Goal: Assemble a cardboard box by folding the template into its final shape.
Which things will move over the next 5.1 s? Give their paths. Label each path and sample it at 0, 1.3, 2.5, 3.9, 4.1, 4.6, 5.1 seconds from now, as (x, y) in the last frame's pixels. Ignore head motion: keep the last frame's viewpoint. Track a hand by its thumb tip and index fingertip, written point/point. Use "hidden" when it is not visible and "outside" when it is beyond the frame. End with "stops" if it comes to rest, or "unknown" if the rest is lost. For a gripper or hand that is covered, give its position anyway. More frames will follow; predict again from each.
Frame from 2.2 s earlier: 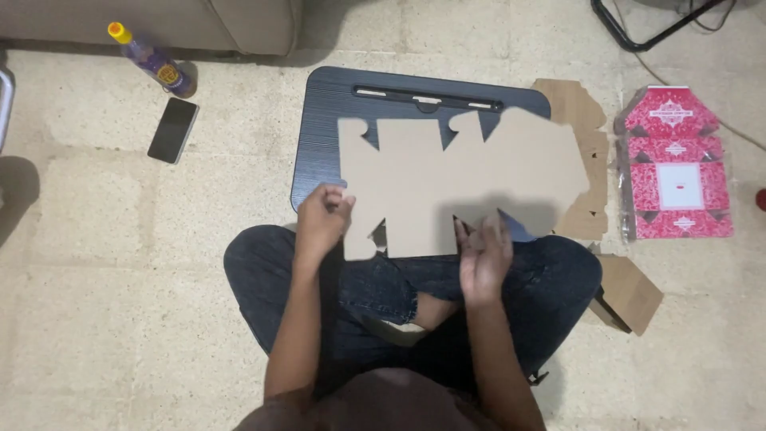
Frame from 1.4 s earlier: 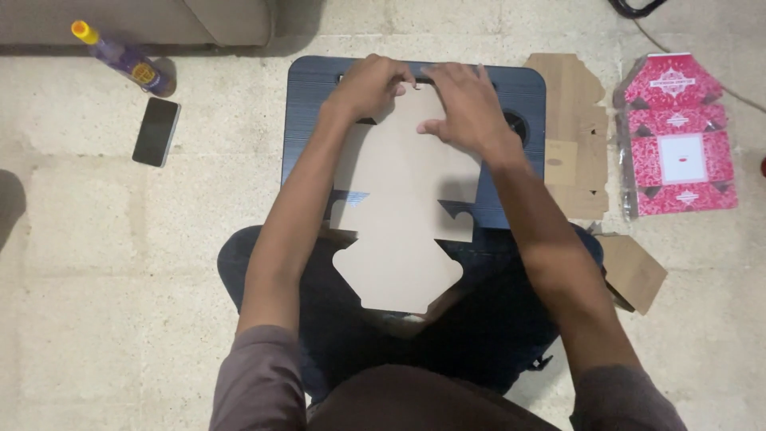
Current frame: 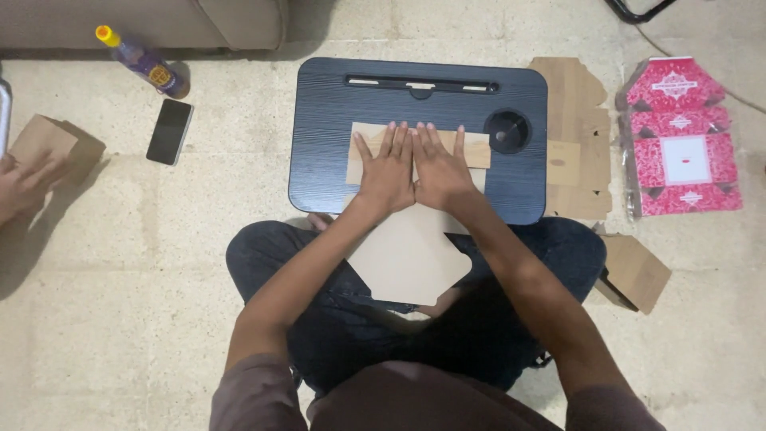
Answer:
flat die-cut cardboard box template: (414, 196) (410, 201) (438, 182) (439, 186) (432, 181) (423, 175) (427, 163)
left hand: (417, 183)/(412, 134) (419, 169)/(405, 131) (379, 121)/(374, 122) (348, 137)/(344, 92) (337, 156)/(325, 108) (327, 153)/(323, 139) (322, 165)/(330, 169)
right hand: (421, 182)/(413, 134) (420, 165)/(420, 137) (469, 227)/(531, 196) (403, 151)/(394, 117) (361, 159)/(354, 124) (347, 151)/(344, 146) (353, 151)/(344, 156)

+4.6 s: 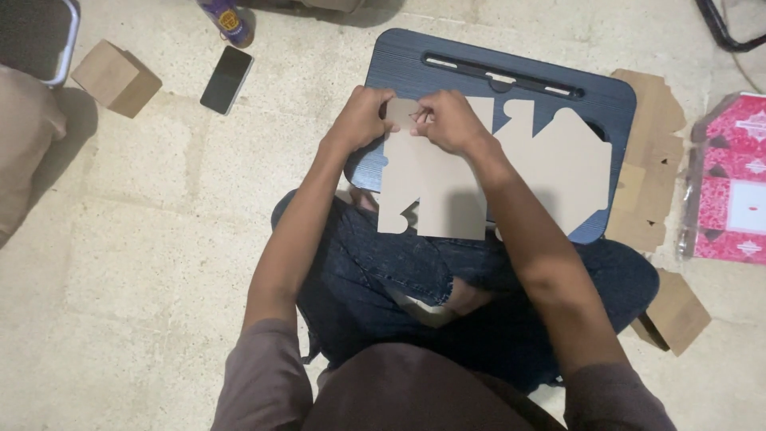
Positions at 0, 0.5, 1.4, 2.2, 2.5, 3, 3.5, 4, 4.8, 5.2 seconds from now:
left hand: (395, 128)/(395, 114) (388, 140)/(395, 146) (385, 169)/(396, 146) (389, 97)/(385, 72) (443, 119)/(468, 80) (444, 126)/(458, 82) (446, 107)/(445, 107) (452, 141)/(458, 133) (440, 170)/(452, 128) (432, 179)/(442, 129)
right hand: (416, 131)/(414, 125) (420, 131)/(411, 135) (447, 157)/(420, 130) (466, 139)/(485, 74) (464, 141)/(471, 85) (471, 139)/(475, 89) (483, 124)/(478, 83) (475, 136)/(467, 129) (469, 174)/(456, 128) (494, 164)/(485, 123)

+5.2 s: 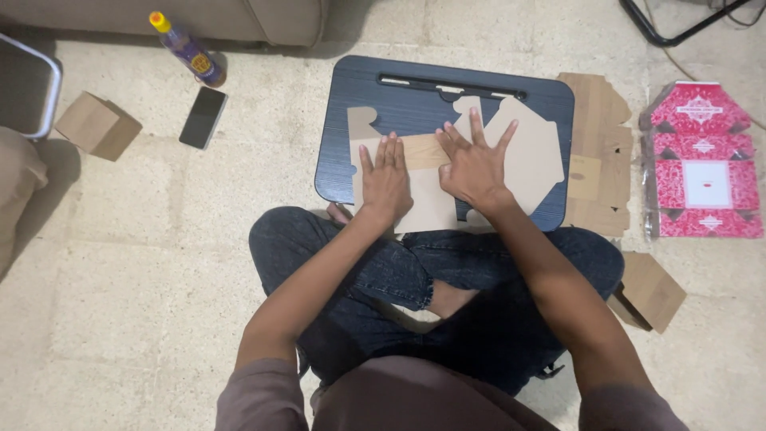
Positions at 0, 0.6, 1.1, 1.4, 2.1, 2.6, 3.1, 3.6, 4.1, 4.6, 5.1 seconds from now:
flat die-cut cardboard box template: (456, 168) (443, 174) (423, 172) (421, 171) (424, 171) (422, 171) (422, 171) (422, 173) (425, 178) (408, 164) (401, 174)
left hand: (395, 188)/(399, 142) (400, 147)/(402, 138) (390, 130)/(397, 116) (428, 137)/(444, 101) (427, 136)/(429, 137) (425, 158)/(432, 149) (417, 168)/(429, 143) (423, 172)/(430, 144) (457, 181)/(440, 135) (427, 125)/(463, 96) (448, 147)/(447, 143)
right hand: (449, 168)/(438, 133) (449, 164)/(468, 110) (456, 154)/(469, 95) (451, 144)/(453, 122) (453, 135)/(450, 135) (448, 187)/(438, 152) (443, 185)/(436, 142) (449, 174)/(444, 142) (482, 170)/(490, 126) (474, 165)/(492, 135) (480, 157)/(491, 157)

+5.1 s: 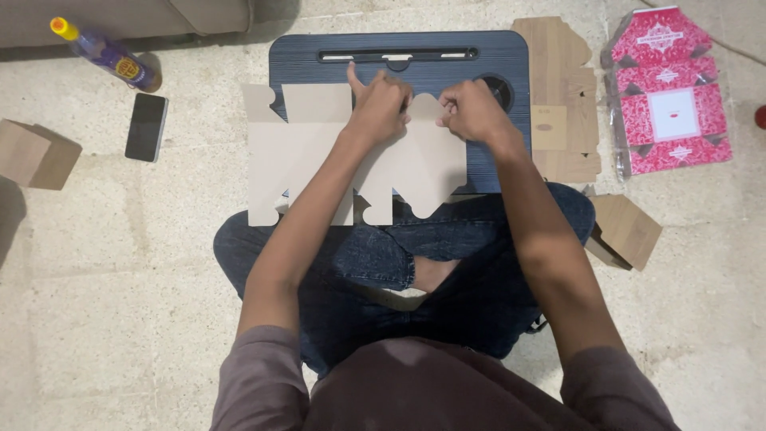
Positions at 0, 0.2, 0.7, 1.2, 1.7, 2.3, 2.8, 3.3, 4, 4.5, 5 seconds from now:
flat die-cut cardboard box template: (358, 156) (358, 151) (357, 143) (359, 143) (358, 143) (359, 149) (353, 135) (421, 129) (386, 161) (357, 157) (355, 162)
left hand: (403, 119)/(400, 115) (400, 108)/(401, 111) (404, 125)/(402, 120) (416, 148)/(418, 117) (402, 144)/(410, 113) (413, 127)/(411, 116) (408, 100)/(407, 82) (339, 179)/(320, 170) (308, 156)/(306, 140) (291, 111)/(278, 82) (414, 116)/(420, 102)
right hand: (436, 124)/(448, 123) (436, 108)/(445, 117) (442, 117)/(429, 106) (432, 149)/(414, 108) (463, 139)/(437, 105) (449, 139)/(443, 112) (438, 110)/(449, 107) (493, 193)/(496, 202) (383, 272)/(375, 269) (435, 119)/(459, 98) (432, 118)/(446, 112)

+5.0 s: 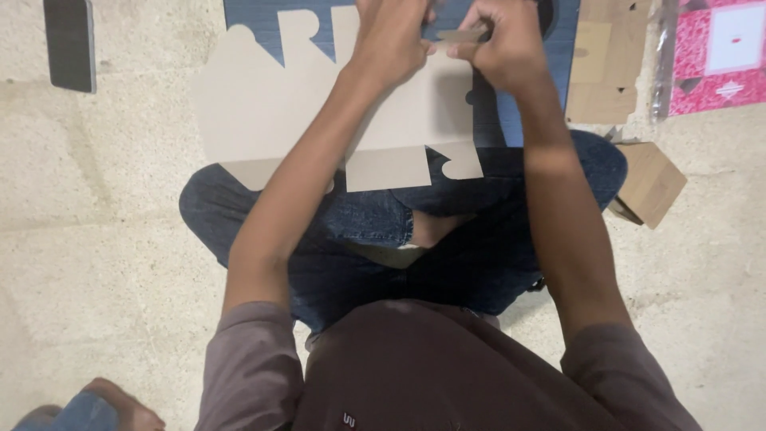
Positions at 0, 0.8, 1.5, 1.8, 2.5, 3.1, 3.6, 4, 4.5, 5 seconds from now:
flat die-cut cardboard box template: (342, 105) (340, 107) (337, 108) (330, 104) (341, 104) (355, 106) (358, 99) (352, 107) stops
left hand: (419, 41)/(430, 22) (433, 80)/(435, 72) (410, 103)/(431, 70) (404, 105)/(428, 72) (353, 58)/outside (359, 53)/(357, 20) (363, 59)/(369, 47) (364, 128)/(376, 67) (363, 127)/(374, 62) (367, 120)/(379, 58)
right hand: (443, 44)/(463, 38) (459, 115)/(444, 70) (460, 125)/(471, 42) (458, 115)/(480, 38) (448, 42)/(446, 13) (416, 54)/outside (416, 53)/(403, 45) (402, 120)/(381, 63) (424, 110)/(392, 56) (400, 110)/(411, 35)

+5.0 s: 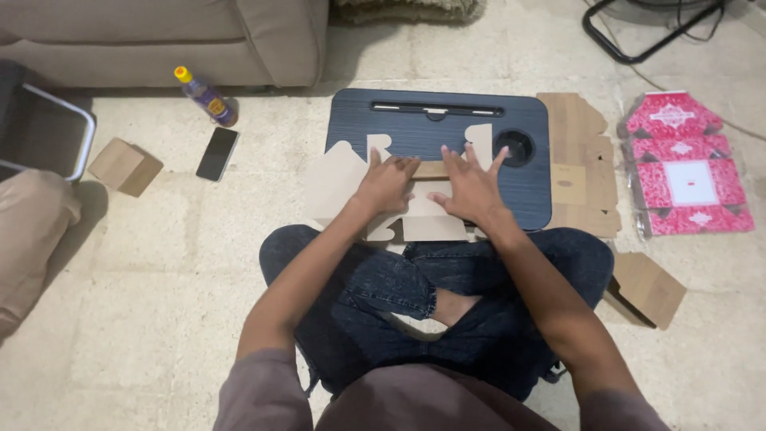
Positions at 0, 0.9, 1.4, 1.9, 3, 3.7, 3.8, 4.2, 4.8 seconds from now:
flat die-cut cardboard box template: (402, 192) (407, 174) (412, 173) (415, 175) (416, 191) (416, 192) (418, 190) (419, 191) (421, 196)
left hand: (408, 200)/(420, 164) (387, 162)/(393, 120) (399, 147)/(402, 111) (395, 142)/(394, 126) (388, 165)/(390, 147) (396, 183)/(398, 179) (396, 183)/(399, 176) (387, 186)/(397, 172) (401, 154)/(397, 144)
right hand: (431, 194)/(441, 152) (451, 145)/(444, 107) (436, 140)/(428, 128) (414, 174)/(422, 164) (408, 164)/(406, 161) (414, 180)/(398, 170) (411, 185)/(394, 168) (423, 183)/(405, 165) (432, 160)/(427, 146)

